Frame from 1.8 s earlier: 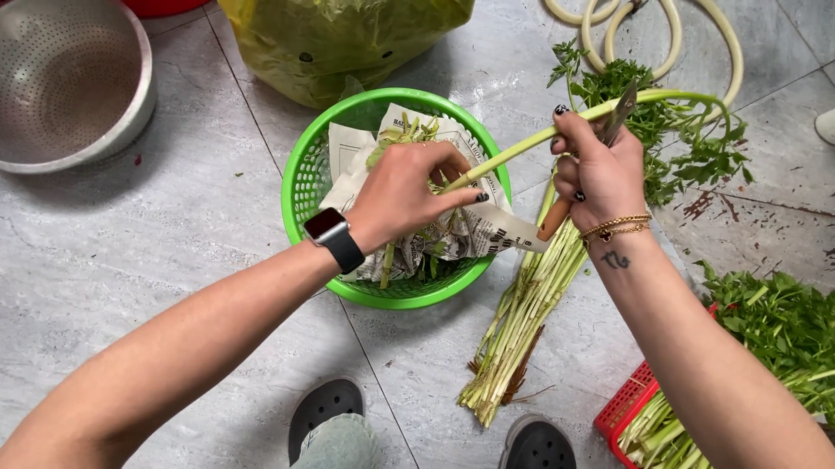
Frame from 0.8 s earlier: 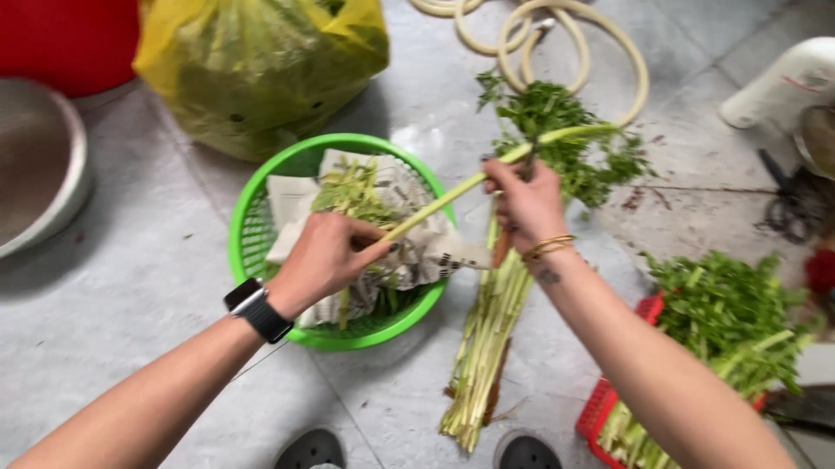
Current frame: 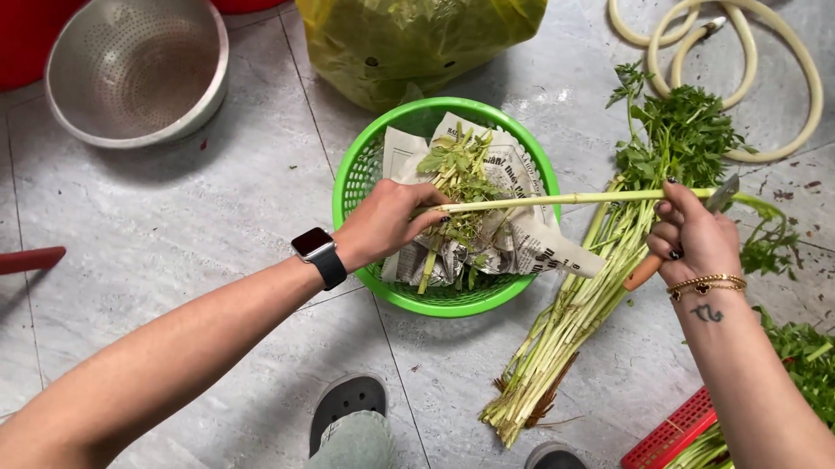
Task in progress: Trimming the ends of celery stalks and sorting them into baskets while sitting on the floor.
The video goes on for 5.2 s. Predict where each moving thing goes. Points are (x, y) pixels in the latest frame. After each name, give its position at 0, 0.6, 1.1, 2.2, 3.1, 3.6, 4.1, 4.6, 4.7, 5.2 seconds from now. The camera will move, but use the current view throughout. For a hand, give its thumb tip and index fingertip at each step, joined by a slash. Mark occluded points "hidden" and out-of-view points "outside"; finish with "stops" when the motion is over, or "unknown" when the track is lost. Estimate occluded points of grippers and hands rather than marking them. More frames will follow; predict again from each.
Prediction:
small knife with orange handle: (684, 232) (649, 258) (672, 256) (676, 255) (623, 257) (640, 256) (648, 239) (645, 239) (646, 240) (628, 271)
long trimmed celery stalk: (613, 197) (558, 205) (574, 205) (586, 204) (577, 217) (585, 212) (598, 190) (601, 191) (601, 192) (575, 228)
left hand: (443, 218)/(445, 206) (438, 201)/(440, 178) (392, 188)/(412, 164) (449, 184)/(450, 173) (453, 237)/(451, 237) (436, 201)/(435, 197) (432, 200)/(439, 165) (462, 191)/(461, 181) (458, 191)/(462, 184) (419, 202)/(428, 189)
right hand: (673, 186)/(676, 196) (642, 210)/(644, 220) (671, 211)/(671, 222) (679, 210)/(678, 217) (603, 213)/(594, 220) (629, 209)/(618, 221) (642, 188)/(634, 202) (639, 188)/(631, 202) (639, 191)/(632, 205) (608, 218)/(606, 239)

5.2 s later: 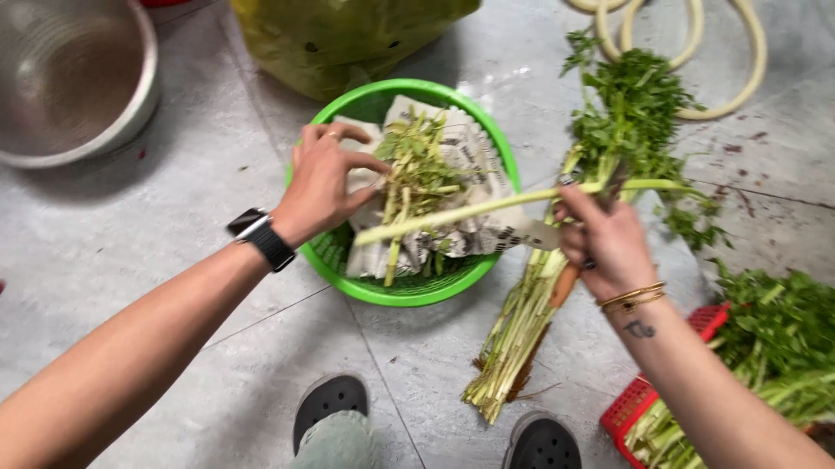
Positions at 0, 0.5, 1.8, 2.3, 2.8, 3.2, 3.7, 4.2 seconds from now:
small knife with orange handle: (590, 234) (533, 300) (605, 337) (589, 334) (584, 336) (584, 350) (601, 365) (629, 391)
long trimmed celery stalk: (535, 197) (512, 266) (548, 290) (541, 294) (538, 306) (541, 318) (552, 338) (582, 349)
left hand: (377, 189)/(385, 174) (453, 189)/(471, 131) (567, 286)/(578, 265) (564, 294)/(568, 271) (556, 301)/(557, 284) (551, 315)/(559, 304) (554, 331)/(568, 325) (571, 347)/(584, 344)
right hand: (565, 183)/(566, 205) (494, 263)/(494, 274) (603, 282)/(577, 286) (589, 279)/(561, 274) (581, 287)/(557, 270) (589, 303)/(558, 288) (608, 328)/(574, 315) (633, 350)/(608, 328)

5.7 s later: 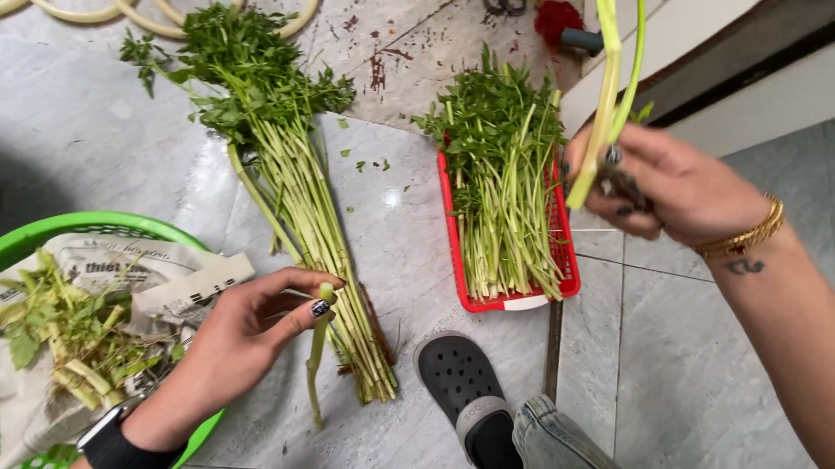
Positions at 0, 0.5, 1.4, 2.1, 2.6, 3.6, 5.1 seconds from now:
small knife with orange handle: (626, 190) (569, 273) (542, 276) (585, 195) (602, 218) (538, 155) (399, 232)
long trimmed celery stalk: (317, 349) (349, 307) (473, 201) (497, 188) stops
leafy celery top: (611, 78) (549, 193) (578, 178) (578, 178) (578, 178) hidden hidden
left hand: (321, 315)/(339, 286) (356, 266)/(377, 234) (448, 102)/(450, 80) (467, 236)/(469, 227) (564, 196)/(561, 180) (302, 178)/(284, 135) (316, 329)/(316, 328)
right hand: (610, 159)/(575, 164) (556, 262)/(562, 279) (502, 286)/(488, 268) (570, 217)/(583, 216) (574, 226)/(579, 224) (504, 161)/(502, 155) (362, 245)/(373, 244)

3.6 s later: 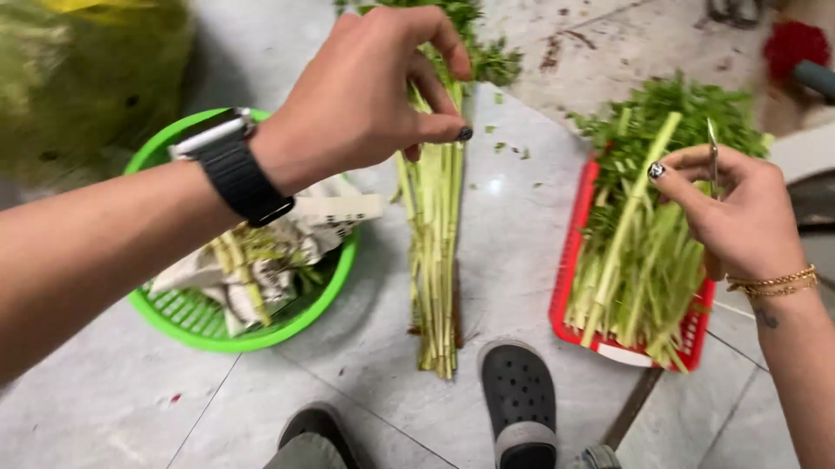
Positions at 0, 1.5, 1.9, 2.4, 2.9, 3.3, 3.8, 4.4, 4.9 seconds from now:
small knife with orange handle: (714, 189) (509, 216) (517, 227) (567, 184) (665, 170) outside outside (493, 290) (507, 295)
leafy celery stalk with root end: hidden (459, 213) (461, 236) (513, 190) (618, 180) outside outside (444, 273) (457, 276)
left hand: (454, 129)/(456, 79) (401, 278)/(400, 278) (436, 223)/(445, 232) (430, 242)/(438, 219) (419, 242)/(417, 214) (420, 244)/(416, 218) (432, 253)/(437, 230) (442, 265)/(447, 262) (455, 267)/(457, 269)
right hand: (664, 182)/(665, 174) (467, 215)/(478, 219) (475, 218)/(480, 221) (523, 170)/(527, 173) (628, 150)/(603, 152) outside/(781, 98) outside (444, 275)/(457, 276) (462, 278)/(474, 279)

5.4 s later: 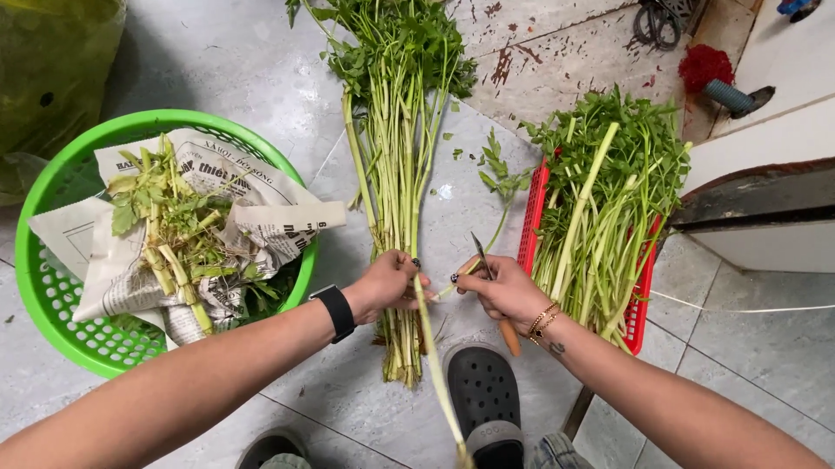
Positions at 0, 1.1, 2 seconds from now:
small knife with orange handle: (494, 292) (499, 328) (205, 275)
leafy celery stalk with root end: (417, 280) (385, 295) (385, 295)
thin leafy celery sprig: (500, 219) (465, 221) (116, 314)
left hand: (413, 263)/(418, 269) (448, 220)/(461, 193) (103, 346)/(127, 307)
right hand: (459, 283)/(464, 282) (481, 357)/(458, 337) (190, 278)/(145, 255)

